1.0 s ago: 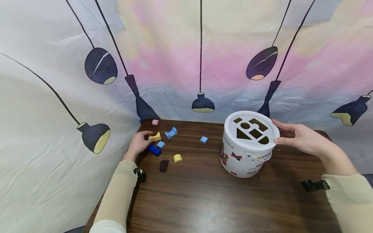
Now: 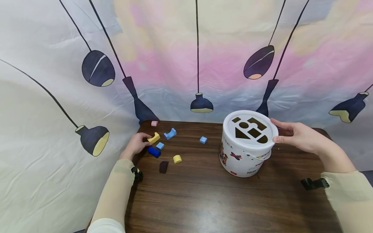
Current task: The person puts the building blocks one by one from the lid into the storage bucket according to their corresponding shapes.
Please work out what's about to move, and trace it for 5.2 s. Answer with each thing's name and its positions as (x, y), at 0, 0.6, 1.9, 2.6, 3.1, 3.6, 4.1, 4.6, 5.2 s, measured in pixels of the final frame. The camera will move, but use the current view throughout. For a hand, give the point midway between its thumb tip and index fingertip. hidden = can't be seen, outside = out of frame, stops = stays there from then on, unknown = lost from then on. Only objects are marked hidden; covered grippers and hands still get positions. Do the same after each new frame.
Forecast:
yellow arch block: (154, 138) (153, 137) (185, 124) (205, 117) (248, 117) (257, 117) (259, 117) stops
left hand: (146, 141) (146, 140) (178, 130) (201, 117) (246, 116) (254, 116) (257, 118) (259, 125) (256, 129)

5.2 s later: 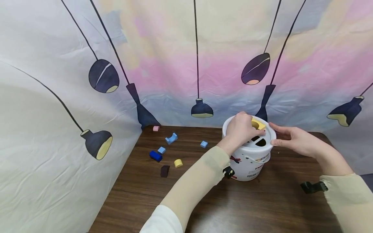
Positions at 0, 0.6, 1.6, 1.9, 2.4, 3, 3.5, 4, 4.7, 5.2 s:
light blue arch block: (171, 138) (171, 138) (171, 138) (171, 138) (172, 137) (173, 137) (172, 136) (189, 131) (211, 120) (242, 118)
left hand: (254, 132) (253, 130) (218, 127) (182, 136) (165, 137) (164, 142) (167, 142) (183, 139) (208, 130) (242, 126)

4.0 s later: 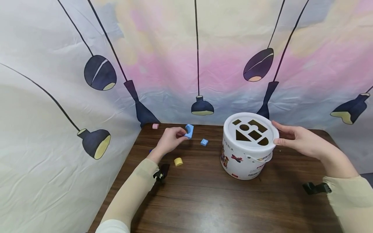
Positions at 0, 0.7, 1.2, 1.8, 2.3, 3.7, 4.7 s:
light blue arch block: (189, 131) (214, 121) (248, 118) (262, 120) (262, 123) (264, 128) hidden
left hand: (183, 137) (209, 129) (244, 125) (258, 124) (257, 127) (257, 131) (258, 128)

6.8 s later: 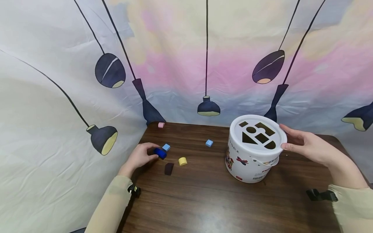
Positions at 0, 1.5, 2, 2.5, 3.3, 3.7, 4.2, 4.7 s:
dark blue cylinder block: (160, 153) (159, 155) (160, 150) (170, 147) (192, 139) (204, 138) (218, 134) (231, 128)
left hand: (154, 152) (155, 156) (155, 151) (166, 148) (187, 140) (198, 139) (212, 134) (224, 129)

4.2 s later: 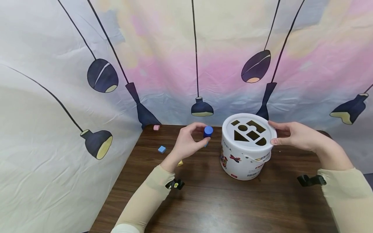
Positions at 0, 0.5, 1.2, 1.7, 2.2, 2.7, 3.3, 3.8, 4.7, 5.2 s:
dark blue cylinder block: (208, 132) (219, 126) (236, 117) (239, 116) (243, 118) (244, 121) hidden hidden hidden hidden
left hand: (205, 134) (216, 128) (233, 118) (236, 116) (241, 118) (241, 122) (240, 122) (225, 121) (156, 129) (152, 127)

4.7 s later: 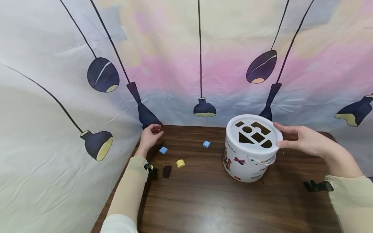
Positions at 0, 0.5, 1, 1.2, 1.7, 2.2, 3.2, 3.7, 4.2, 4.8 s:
small pink block: (157, 129) (157, 128) (157, 128) (157, 128) (158, 132) (158, 134) (156, 134) (171, 127) (200, 128) (236, 131)
left hand: (157, 129) (153, 128) (155, 128) (155, 128) (154, 131) (154, 133) (153, 133) (169, 126) (200, 127) (233, 132)

